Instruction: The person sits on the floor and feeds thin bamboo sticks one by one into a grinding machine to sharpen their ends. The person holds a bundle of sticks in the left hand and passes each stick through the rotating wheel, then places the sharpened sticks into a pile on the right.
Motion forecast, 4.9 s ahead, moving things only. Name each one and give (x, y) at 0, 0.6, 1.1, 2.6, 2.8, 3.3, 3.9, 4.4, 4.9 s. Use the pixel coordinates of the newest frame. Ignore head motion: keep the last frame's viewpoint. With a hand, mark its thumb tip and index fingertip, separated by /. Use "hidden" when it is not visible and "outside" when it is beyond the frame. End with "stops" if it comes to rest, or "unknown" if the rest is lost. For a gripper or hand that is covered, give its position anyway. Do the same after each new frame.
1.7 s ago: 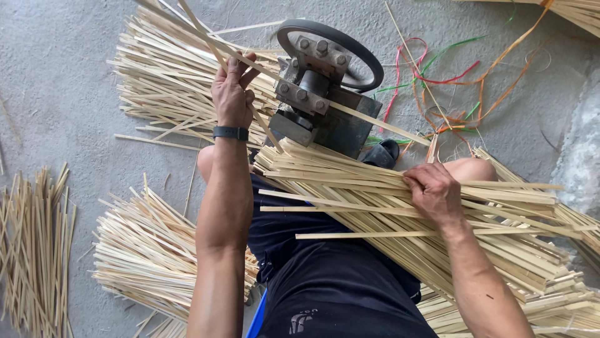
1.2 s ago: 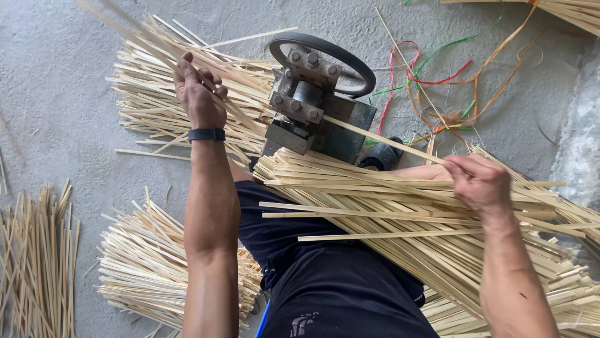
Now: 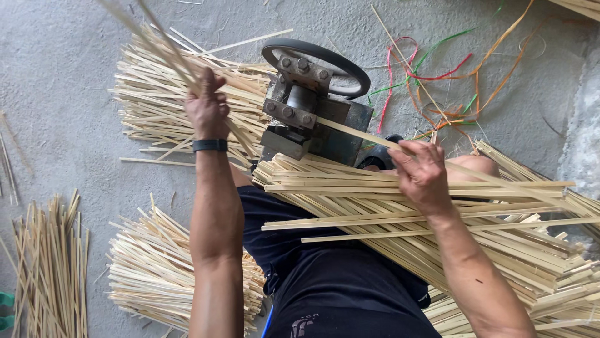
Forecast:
fanned bunch of bamboo sticks: (192, 80) (204, 71) (172, 80) (186, 69) (176, 74) (191, 75) (200, 72) (191, 74) (199, 68)
thin bamboo stick: (450, 166) (160, 56) (129, 62) hidden hidden hidden hidden hidden hidden
thin bamboo stick: hidden (438, 180) (459, 195) (124, 52) (109, 61) hidden hidden hidden hidden
thin bamboo stick: hidden hidden hidden (456, 191) (455, 190) (452, 175) (166, 60) hidden hidden
thin bamboo stick: hidden hidden hidden hidden hidden hidden (438, 185) (376, 142) (159, 56)
left hand: (203, 71)/(208, 78) (218, 68)/(225, 71) (183, 79)/(195, 77) (204, 69)/(213, 73) (188, 73)/(198, 75) (209, 79)/(215, 83) (218, 76)/(226, 79) (210, 75)/(215, 81) (221, 76)/(226, 81)
right hand: (395, 162)/(392, 153) (421, 181)/(425, 177) (427, 197)/(428, 189) (413, 183)/(416, 178) (423, 179)/(428, 176) (419, 167)/(419, 162) (450, 189)/(450, 181) (402, 176)/(405, 165) (410, 180)/(412, 168)

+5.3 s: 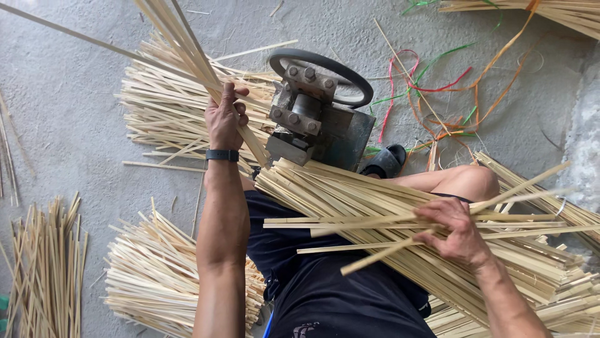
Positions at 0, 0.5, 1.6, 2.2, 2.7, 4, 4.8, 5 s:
fanned bunch of bamboo sticks: (206, 75) (209, 73) (195, 83) (214, 75) (211, 74) (219, 73) (189, 79) (206, 77)
thin bamboo stick: hidden hidden (455, 180) (340, 134) (149, 56) hidden hidden hidden
thin bamboo stick: hidden hidden hidden hidden hidden hidden (472, 182) (449, 177)
left hand: (227, 83)/(232, 86) (228, 80)/(232, 84) (223, 87)/(224, 90) (234, 82)/(241, 88) (230, 77)/(237, 82) (241, 83)/(248, 91) (201, 85)/(213, 87) (242, 88)/(235, 85)
right hand: (414, 240)/(416, 213) (382, 181)/(393, 185) (469, 185)/(479, 185) (408, 196)/(415, 186) (426, 201)/(427, 191) (410, 191)/(412, 184) (492, 191)/(495, 188) (429, 183)/(431, 174)

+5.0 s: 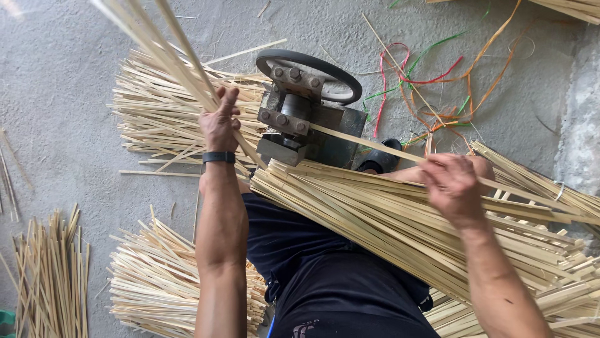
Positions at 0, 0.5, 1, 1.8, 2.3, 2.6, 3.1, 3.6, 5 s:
fanned bunch of bamboo sticks: (195, 83) (201, 77) (173, 83) (182, 78) (184, 83) (194, 80) (174, 86) (203, 79) (170, 81)
thin bamboo stick: (441, 168) (190, 75) hidden hidden hidden hidden hidden hidden hidden
thin bamboo stick: hidden (433, 176) (440, 164) (128, 62) hidden hidden hidden hidden hidden
thin bamboo stick: hidden hidden hidden (465, 173) (312, 125) (168, 72) hidden hidden hidden
thin bamboo stick: hidden hidden hidden hidden hidden (425, 184) (431, 166) (219, 88) hidden
thin bamboo stick: hidden hidden hidden hidden hidden hidden hidden (427, 189) (132, 71)
left hand: (231, 91)/(225, 88) (224, 84)/(227, 84) (190, 85)/(200, 87) (200, 80)/(207, 86) (211, 88)/(210, 88) (215, 84)/(217, 84) (198, 89)/(202, 95) (225, 84)/(230, 87) (188, 83)/(193, 88)
right hand: (421, 175)/(422, 166) (424, 175)/(424, 171) (426, 169)/(426, 160) (412, 163)/(414, 155) (373, 183)/(372, 175) (401, 184)/(402, 180) (392, 165)/(385, 154) (409, 187)/(407, 179) (404, 197)/(407, 190)

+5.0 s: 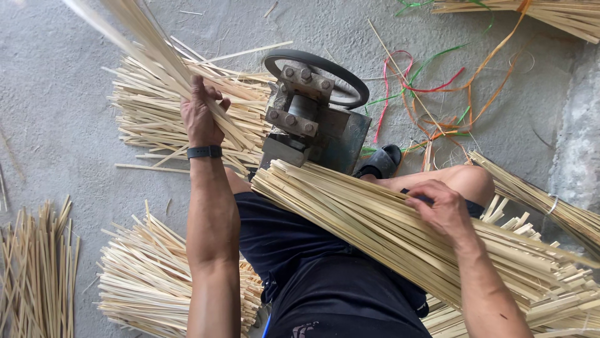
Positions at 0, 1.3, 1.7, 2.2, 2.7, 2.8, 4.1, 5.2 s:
fanned bunch of bamboo sticks: (178, 73) (205, 73) (181, 74) (198, 78) (200, 72) (201, 73) (201, 74) (188, 72)
thin bamboo stick: (450, 212) (165, 70) (123, 68) hidden hidden hidden hidden hidden
thin bamboo stick: hidden hidden (454, 210) (449, 181) (186, 75) (138, 59) hidden hidden
thin bamboo stick: hidden hidden hidden hidden hidden (450, 218) (138, 60) hidden
thin bamboo stick: hidden hidden hidden hidden hidden hidden (454, 197) (125, 52)
left hand: (197, 77)/(201, 82) (228, 84)/(229, 81) (199, 79)/(204, 86) (232, 89)/(225, 86) (228, 85)/(227, 85) (227, 85)/(227, 86) (225, 83)/(228, 87) (209, 81)/(214, 86)
right hand: (408, 201)/(411, 193) (424, 195)/(424, 188) (415, 201)/(416, 195) (403, 169)/(405, 161) (409, 203)/(412, 191) (408, 204)/(409, 195) (422, 189)/(424, 184) (445, 185)/(444, 182)

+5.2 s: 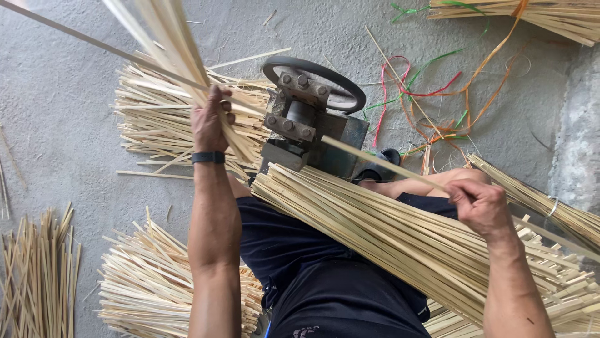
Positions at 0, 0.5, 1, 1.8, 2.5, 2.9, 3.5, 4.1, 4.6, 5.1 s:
fanned bunch of bamboo sticks: (192, 77) (196, 83) (186, 77) (209, 76) (194, 82) (206, 80) (184, 80) (188, 74) (197, 77) (192, 77)
thin bamboo stick: (459, 195) (336, 141) (132, 66) hidden hidden hidden hidden hidden hidden hidden
thin bamboo stick: hidden hidden (464, 188) (179, 73) hidden hidden hidden hidden hidden hidden
thin bamboo stick: hidden hidden hidden (443, 209) (440, 168) (228, 88) hidden hidden hidden hidden
thin bamboo stick: hidden hidden hidden hidden hidden (443, 213) (403, 157) (147, 70) hidden hidden
thin bamboo stick: hidden hidden hidden hidden hidden hidden hidden (456, 201) (373, 151) (141, 76)
left hand: (213, 86)/(217, 91) (228, 93)/(224, 92) (206, 86)/(208, 90) (235, 91)/(231, 90) (228, 94)/(221, 90) (233, 89)/(231, 87) (209, 86)/(211, 91) (207, 82)/(210, 86) (226, 93)/(221, 89) (216, 92)/(214, 89)
right hand: (445, 188)/(444, 186) (392, 191)/(393, 185) (445, 183)/(446, 178) (407, 201)/(408, 195) (409, 175)/(412, 165) (408, 198)/(408, 194) (398, 186)/(399, 177) (443, 194)/(443, 192) (394, 186)/(394, 180) (422, 196)/(423, 194)

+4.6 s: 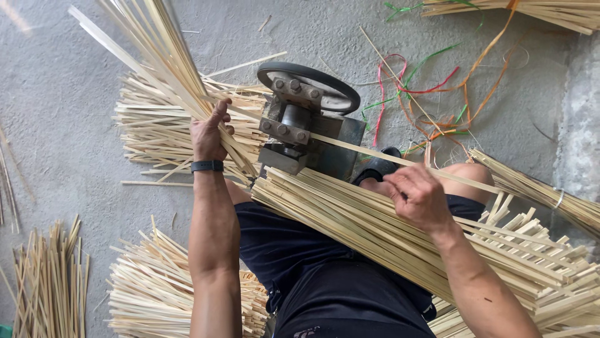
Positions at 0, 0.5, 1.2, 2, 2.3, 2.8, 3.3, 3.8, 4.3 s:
fanned bunch of bamboo sticks: (189, 89) (185, 89) (193, 90) (156, 93) (179, 95) (200, 90) (155, 96) (199, 88) (159, 98)
thin bamboo stick: (366, 151) (136, 91) hidden hidden hidden hidden hidden hidden hidden
thin bamboo stick: hidden (458, 199) (310, 131) (139, 103) hidden hidden hidden hidden hidden
thin bamboo stick: hidden hidden hidden (453, 199) (447, 176) (228, 104) hidden hidden hidden
thin bamboo stick: hidden hidden hidden hidden hidden (454, 205) (449, 182) (190, 92) hidden
thin bamboo stick: hidden hidden hidden hidden hidden hidden hidden (452, 213) (464, 187)
left hand: (219, 103)/(214, 100) (209, 102)/(207, 100) (223, 104)/(216, 99) (184, 103)/(185, 99) (215, 108)/(203, 100) (233, 103)/(230, 100) (180, 99)/(186, 103) (229, 98)/(228, 96) (186, 104)/(192, 108)
right hand: (388, 185)/(388, 179) (418, 194)/(419, 191) (388, 209)/(392, 201) (447, 194)/(447, 191) (435, 172)/(436, 167) (421, 200)/(421, 194) (407, 176)/(409, 168) (411, 205)/(411, 198) (459, 187)/(459, 179)

